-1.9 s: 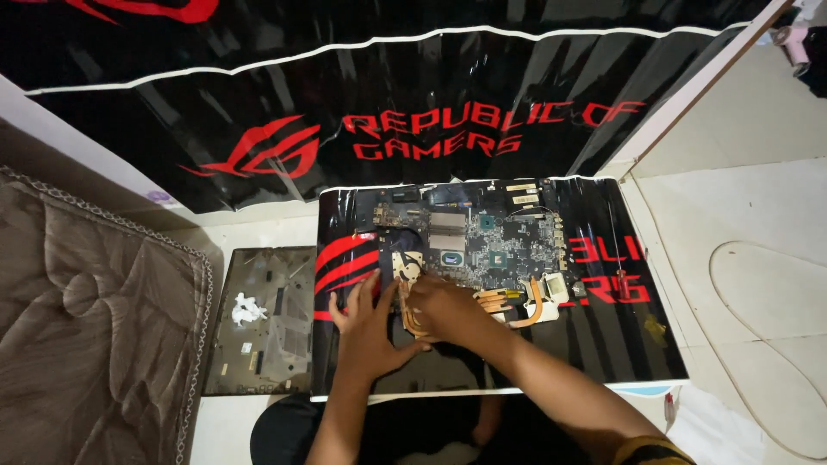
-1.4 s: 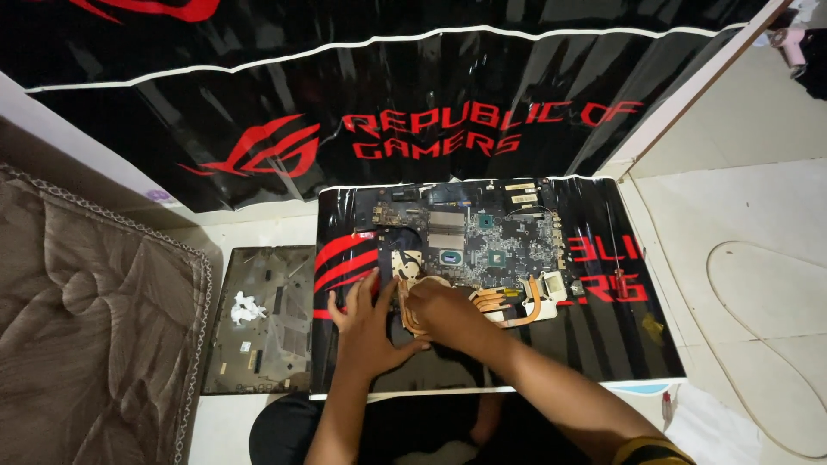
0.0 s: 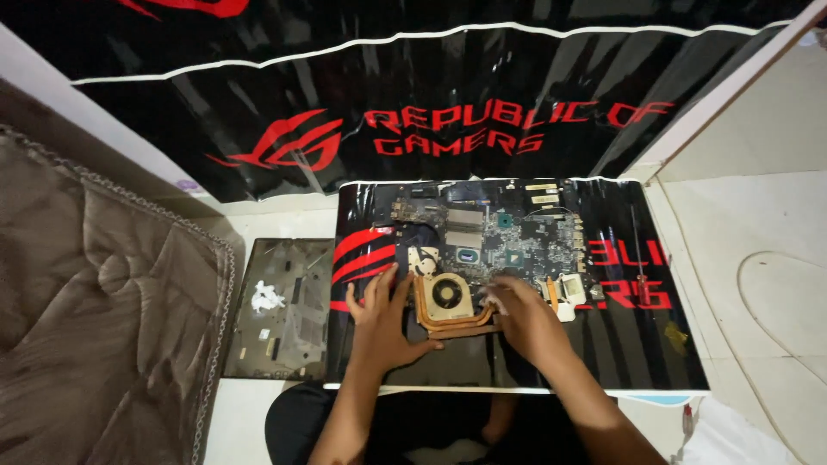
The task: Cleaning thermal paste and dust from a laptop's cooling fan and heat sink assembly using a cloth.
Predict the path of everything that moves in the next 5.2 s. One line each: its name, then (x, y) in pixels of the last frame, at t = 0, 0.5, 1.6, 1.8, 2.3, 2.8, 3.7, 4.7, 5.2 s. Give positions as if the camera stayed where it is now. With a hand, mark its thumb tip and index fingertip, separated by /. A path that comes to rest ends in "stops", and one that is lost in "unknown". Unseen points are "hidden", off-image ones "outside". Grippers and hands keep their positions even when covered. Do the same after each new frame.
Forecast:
small crumpled white cleaning cloth: (487, 296) (492, 305) (482, 313) (475, 296) (476, 287) (469, 284) (460, 280) (440, 275) (434, 283)
left hand: (443, 350)/(412, 274) (444, 345)/(414, 278) (432, 296)/(425, 278) (432, 297)/(420, 282) (427, 299)/(421, 282) (435, 302)/(419, 286) (432, 303)/(418, 288) stops
right hand: (501, 310)/(488, 289) (498, 314)/(488, 303) (481, 304)/(474, 300) (474, 289)/(467, 286) (474, 286)/(467, 279) (464, 306)/(457, 278) (458, 290)/(459, 287) (443, 285)/(441, 282) (436, 291)/(430, 285)

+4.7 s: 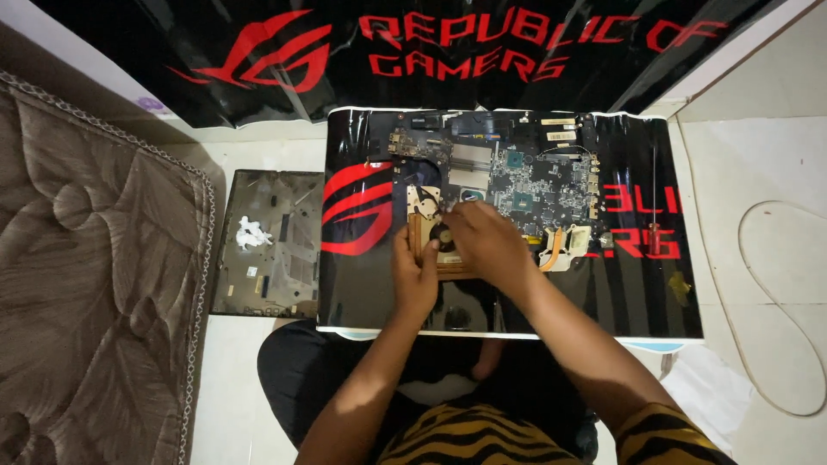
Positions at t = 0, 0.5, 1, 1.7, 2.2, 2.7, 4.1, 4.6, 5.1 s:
small crumpled white cleaning cloth: (446, 212) (438, 220) (509, 185) (471, 224) (523, 240) (538, 81) (469, 237) stops
right hand: (448, 223)/(446, 219) (440, 229)/(434, 222) (506, 186)/(498, 185) (475, 232)/(472, 232) (529, 250)/(512, 236) (534, 125)/(479, 48) (467, 247)/(464, 246) (470, 243)/(467, 240) (467, 241)/(466, 236)

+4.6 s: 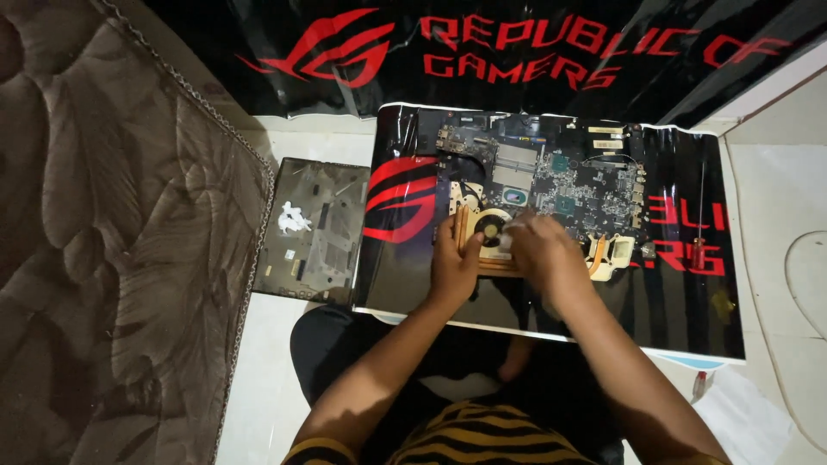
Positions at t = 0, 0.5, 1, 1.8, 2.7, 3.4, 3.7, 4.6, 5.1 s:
cooling fan and copper heat sink assembly: (519, 251) (520, 249) (518, 253) (517, 254) (516, 254) (525, 255) (532, 250) (552, 252) (548, 254)
small crumpled white cleaning cloth: (507, 238) (510, 233) (523, 225) (508, 231) (498, 221) (602, 276) (602, 270) (609, 314) (603, 314)
left hand: (478, 234)/(460, 218) (477, 236)/(461, 219) (477, 238)/(460, 219) (475, 240)/(460, 223) (474, 240)/(461, 223) (486, 236)/(473, 223) (487, 231)/(476, 214) (503, 229)/(482, 210) (498, 248)/(495, 218)
right hand: (513, 238)/(510, 235) (510, 236)/(509, 232) (526, 227)/(526, 229) (504, 243)/(505, 232) (501, 232)/(495, 222) (599, 279)/(589, 261) (583, 265)/(595, 240) (614, 280)/(604, 288) (613, 278)/(601, 280)

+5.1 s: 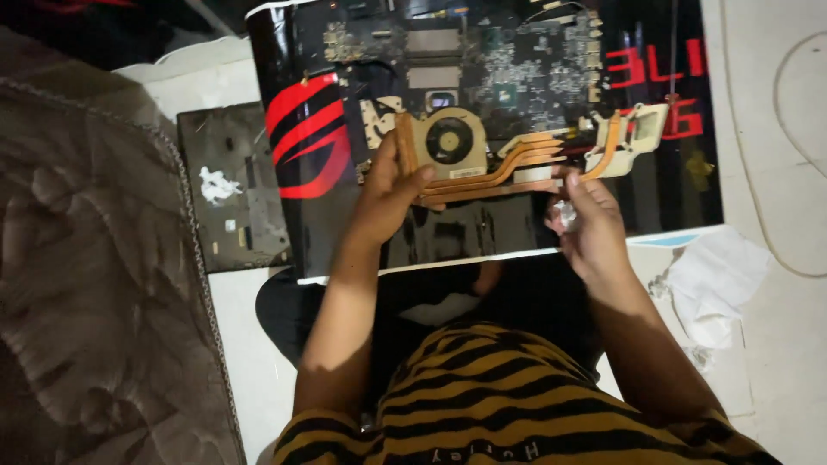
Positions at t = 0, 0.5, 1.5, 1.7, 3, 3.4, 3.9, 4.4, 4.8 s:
cooling fan and copper heat sink assembly: (492, 159) (500, 137) (493, 146) (492, 158) (502, 180) (498, 175) (520, 222) (529, 203) (504, 190)
small crumpled white cleaning cloth: (565, 214) (547, 214) (521, 225) (527, 233) (546, 243) (545, 263) (554, 243) (559, 232) (551, 252)
left hand: (429, 169)/(420, 128) (432, 167)/(416, 120) (430, 181)/(412, 140) (431, 196)/(415, 153) (437, 203)/(423, 162) (434, 191)/(428, 158) (462, 242)/(469, 233) (435, 214)/(446, 186) (438, 209)/(432, 186)
right hand: (573, 171)/(561, 173) (561, 171)/(542, 167) (527, 188)/(505, 191) (535, 194)/(507, 185) (551, 199)/(537, 214) (538, 226)/(519, 228) (600, 200)/(550, 206) (559, 200)/(565, 193) (542, 231)/(532, 211)

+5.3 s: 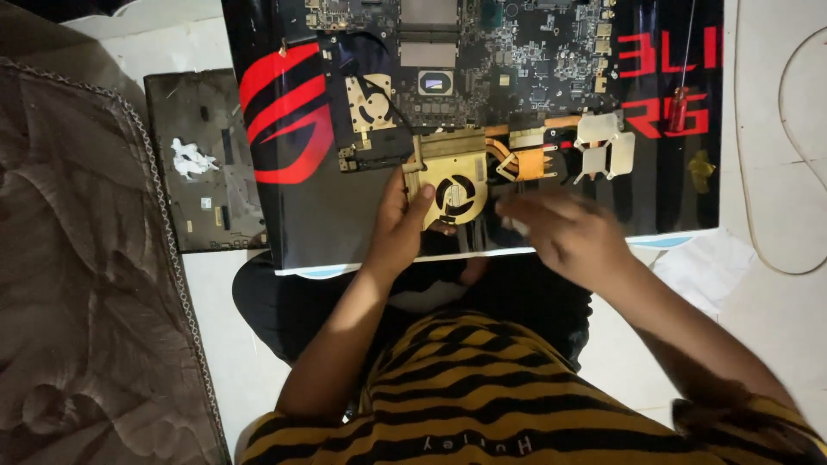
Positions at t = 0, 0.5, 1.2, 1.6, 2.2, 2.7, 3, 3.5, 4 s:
small crumpled white cleaning cloth: (514, 223) (462, 194) (457, 189) (461, 172) (493, 168) (487, 179) (483, 185) (477, 195) hidden
right hand: (519, 212)/(506, 208) (465, 193)/(464, 180) (460, 182)/(458, 179) (463, 186)/(457, 181) (479, 175)/(482, 151) (478, 165)/(473, 163) (485, 165)/(480, 159) (487, 167)/(477, 161) (494, 177)/(488, 159)

